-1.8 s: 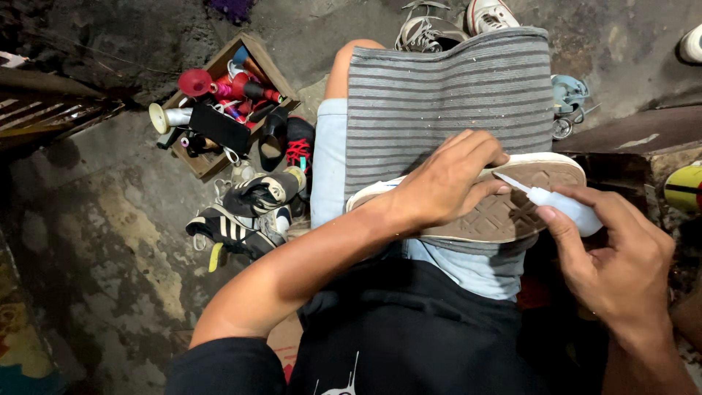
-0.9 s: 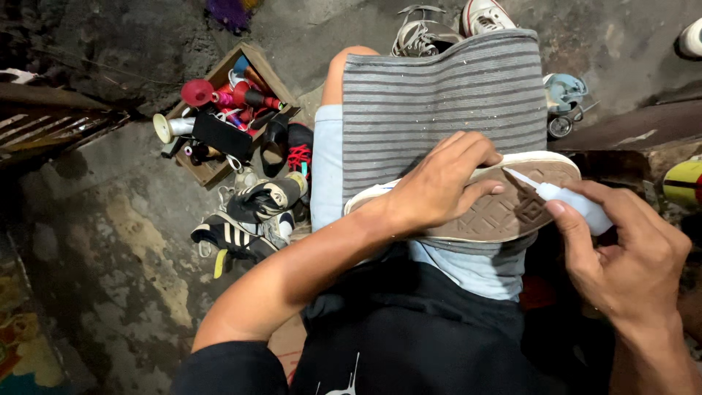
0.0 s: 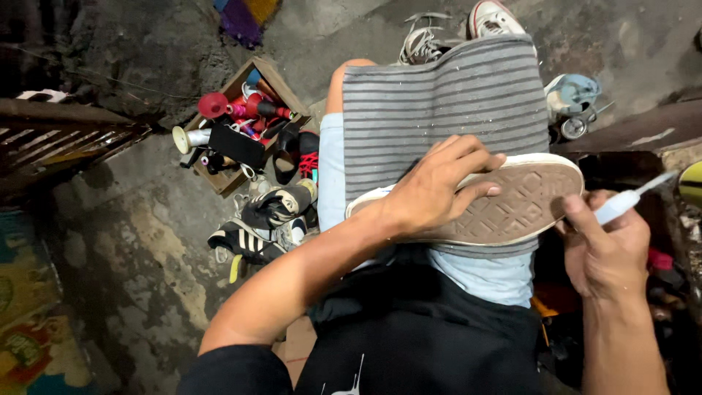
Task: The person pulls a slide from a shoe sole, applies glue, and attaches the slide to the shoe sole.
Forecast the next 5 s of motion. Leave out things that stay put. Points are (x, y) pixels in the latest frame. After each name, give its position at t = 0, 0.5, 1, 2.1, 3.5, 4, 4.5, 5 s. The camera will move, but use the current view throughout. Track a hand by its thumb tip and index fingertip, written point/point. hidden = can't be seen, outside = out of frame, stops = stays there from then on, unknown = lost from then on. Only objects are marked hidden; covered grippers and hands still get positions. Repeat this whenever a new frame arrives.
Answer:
white canvas sneaker with brown sole: (480, 213) (479, 214) (480, 214) (481, 223) (483, 226) (511, 232) (548, 203) (517, 190)
small white glue bottle: (618, 205) (624, 207) (622, 208) (620, 216) (617, 223) (698, 209) outside outside
left hand: (498, 190)/(500, 164) (500, 194)/(504, 169) (506, 193)/(503, 181) (506, 203)/(499, 186) (504, 209)/(505, 188) (570, 226)/(586, 137) (535, 151)/(498, 84) (483, 135)/(455, 83)
right hand: (571, 198)/(594, 207) (552, 194)/(597, 210) (551, 192)/(595, 212) (549, 194)/(592, 220) (547, 198)/(588, 229) (590, 185)/(656, 217) (627, 185)/outside (578, 175)/(660, 184)

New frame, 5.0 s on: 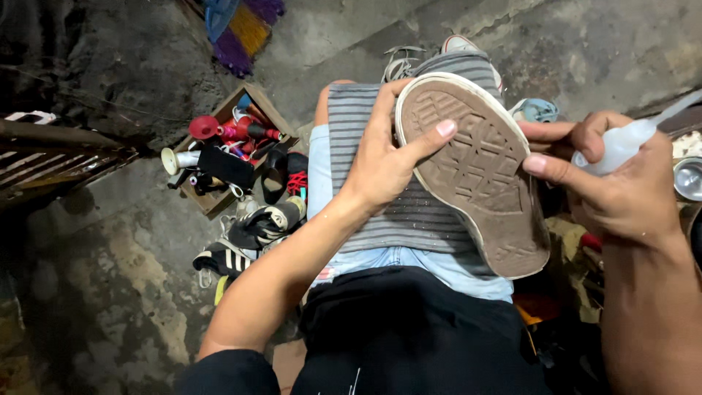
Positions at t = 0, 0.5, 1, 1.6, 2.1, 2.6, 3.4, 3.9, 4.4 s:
white canvas sneaker with brown sole: (480, 176) (468, 166) (464, 160) (481, 145) (489, 163) (492, 152) (478, 187) (477, 184) (498, 176)
small white glue bottle: (621, 144) (587, 156) (588, 186) (596, 203) (597, 184) (601, 190) (563, 241) (573, 233) (660, 177)
left hand: (449, 127)/(424, 89) (424, 112)/(402, 96) (417, 117)/(397, 85) (442, 192)/(389, 42) (492, 249)/(402, 110) (468, 249)/(418, 81) (464, 117)/(466, 102) (484, 92)/(460, 112) (519, 125)/(505, 92)
right hand: (530, 163)/(592, 164) (523, 180)/(566, 177) (526, 205)/(566, 196) (543, 211)/(574, 201) (534, 205)/(582, 197) (530, 206)/(587, 204) (495, 257)/(552, 254) (519, 247)/(558, 242) (646, 199)/(639, 142)

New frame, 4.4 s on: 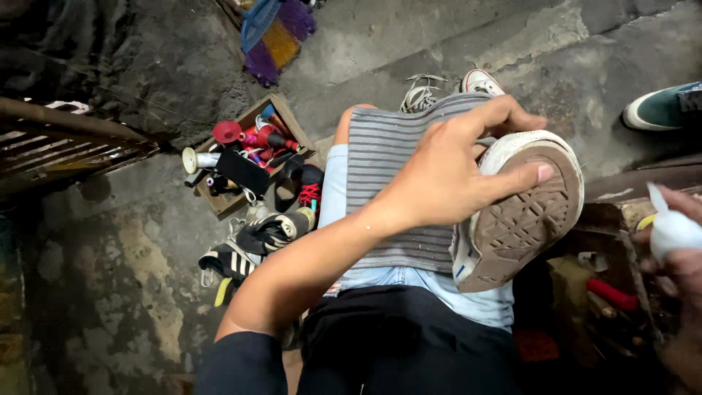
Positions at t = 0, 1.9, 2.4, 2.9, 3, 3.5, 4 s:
white canvas sneaker with brown sole: (520, 216) (521, 219) (518, 218) (532, 227) (536, 232) (532, 237) (530, 235)
small white glue bottle: (675, 230) (650, 189) (666, 176) (677, 167) (677, 151) (643, 167) (649, 174)
left hand: (545, 171)/(533, 138) (555, 180)/(543, 142) (549, 178)/(537, 142) (560, 200)/(551, 154) (563, 207)/(562, 161) stops
right hand: (660, 250)/(655, 193) (651, 205)/(645, 175) unknown

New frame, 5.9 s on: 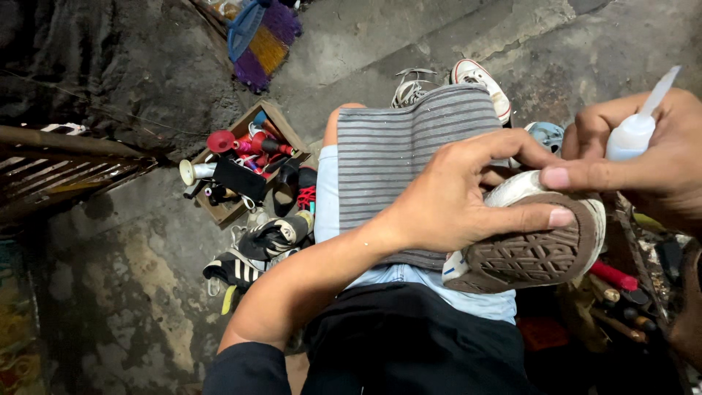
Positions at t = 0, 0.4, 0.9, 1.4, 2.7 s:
white canvas sneaker with brown sole: (526, 239) (520, 229) (515, 224) (514, 227) (517, 232)
small white glue bottle: (632, 134) (655, 145) (650, 162) (644, 172) (622, 141)
left hand: (565, 214)/(555, 180) (553, 199)/(546, 161) (545, 191)/(537, 153) (539, 178)/(528, 162) (533, 155)/(529, 161)
right hand: (543, 180)/(604, 180) (561, 155)/(587, 176) (566, 153)/(576, 169) (565, 160)/(570, 169) (538, 168)/(566, 173)

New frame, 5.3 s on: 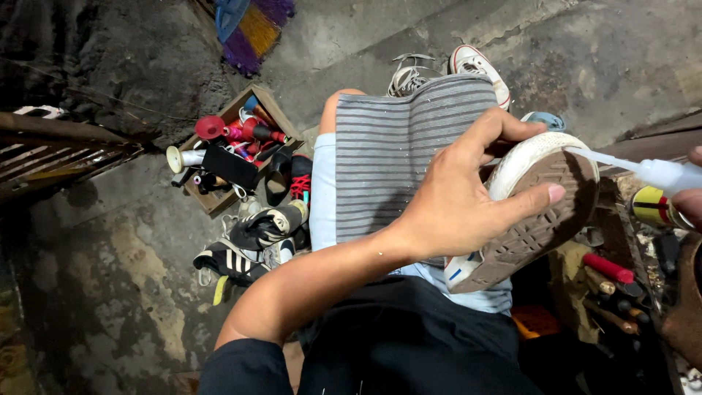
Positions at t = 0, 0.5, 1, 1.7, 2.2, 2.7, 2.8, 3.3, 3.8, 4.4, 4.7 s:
white canvas sneaker with brown sole: (526, 219) (524, 219) (522, 219) (520, 220) (519, 223) (518, 226) (521, 227) (515, 222) (518, 227) (523, 236) (528, 241)
small white glue bottle: hidden hidden hidden (669, 175) (672, 167) (678, 154) (660, 147) (635, 161) (643, 152) (649, 149) (637, 139)
left hand: (557, 192)/(541, 139) (554, 192)/(537, 141) (552, 191)/(536, 141) (547, 192)/(532, 142) (545, 193)/(529, 141) (538, 205)/(532, 152) (538, 208)/(533, 152) (535, 200)/(527, 147) (542, 206)/(540, 151) (551, 222)/(551, 166) (557, 223)/(556, 169)

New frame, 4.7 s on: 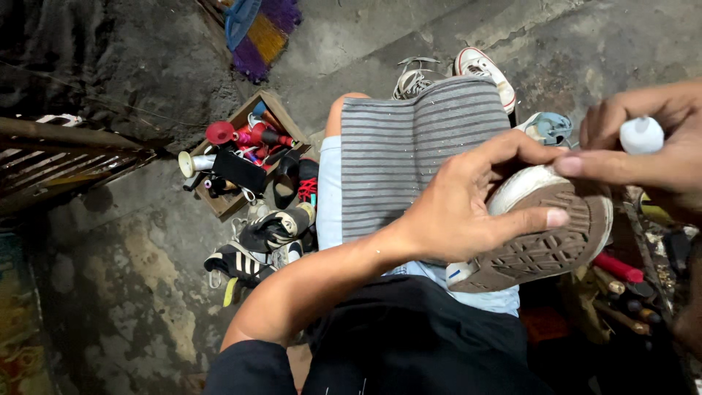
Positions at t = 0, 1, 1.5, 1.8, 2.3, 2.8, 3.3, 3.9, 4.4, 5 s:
white canvas sneaker with brown sole: (532, 239) (444, 177) (434, 153) (442, 150) (439, 140) (432, 134) (434, 184) (457, 195) (459, 203) (451, 209)
small white glue bottle: (642, 135) (567, 204) (572, 196) (568, 193) (566, 190) (585, 188) (585, 188) (585, 188) (579, 184) (600, 195)
left hand: (560, 220)/(559, 166) (403, 119)/(395, 94) (366, 98)/(361, 73) (364, 92)/(363, 74) (342, 90)/(361, 74) (323, 125)/(332, 70) (358, 234)/(350, 171) (548, 160)/(535, 162) (529, 142)/(536, 143) (527, 139)/(526, 156)
right hand: (560, 165)/(607, 171) (559, 203)/(574, 195) (566, 199)/(576, 193) (565, 194)/(575, 190) (563, 190)/(566, 199) (546, 200)/(569, 173) (528, 154)/(519, 141) (565, 198)/(580, 194) (578, 189)/(585, 189) (629, 206)/(633, 181)

